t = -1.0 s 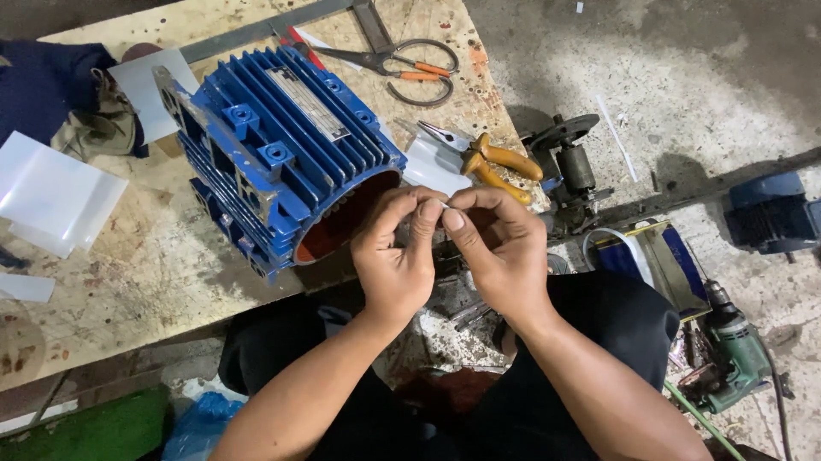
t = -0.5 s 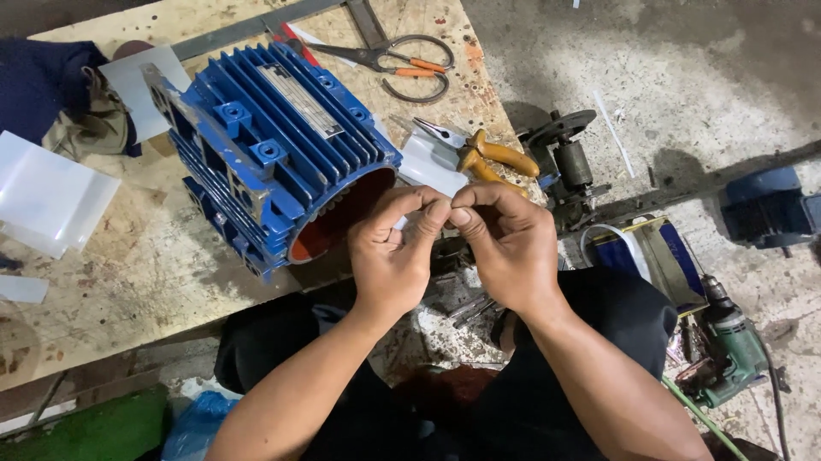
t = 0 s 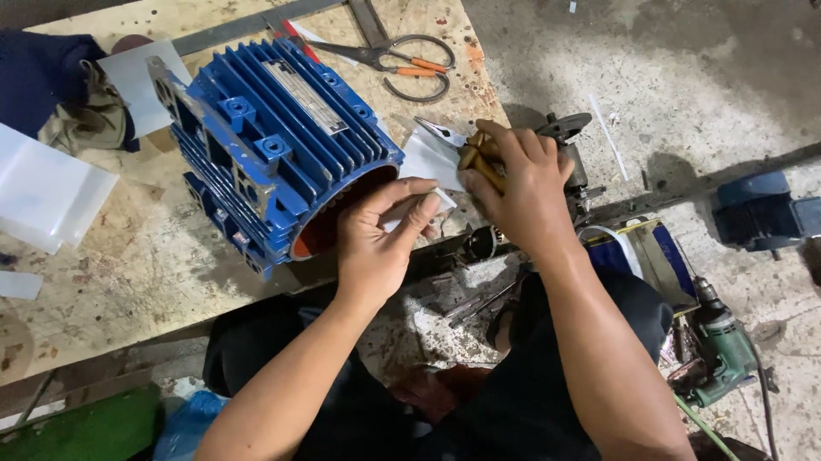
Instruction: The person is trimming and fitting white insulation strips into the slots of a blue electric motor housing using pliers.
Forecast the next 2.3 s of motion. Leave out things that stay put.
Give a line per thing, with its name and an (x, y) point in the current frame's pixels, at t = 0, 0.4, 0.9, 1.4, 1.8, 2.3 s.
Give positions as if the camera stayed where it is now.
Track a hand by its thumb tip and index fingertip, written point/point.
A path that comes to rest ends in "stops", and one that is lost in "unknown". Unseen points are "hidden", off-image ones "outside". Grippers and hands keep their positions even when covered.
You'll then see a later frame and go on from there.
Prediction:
yellow-handled needle-nose pliers: (477, 151) (537, 179) (507, 209) (486, 231) (483, 237) (489, 219)
left hand: (441, 199)/(438, 187) (440, 211)/(438, 192) (454, 211)/(453, 194) (442, 209)/(441, 195) (444, 211)/(441, 196) (450, 211)/(443, 191)
right hand: (469, 174)/(484, 122) (484, 200)/(477, 178) (464, 205)/(473, 231) (470, 251)/(462, 233) (457, 256)/(463, 236) (469, 232)/(473, 189)

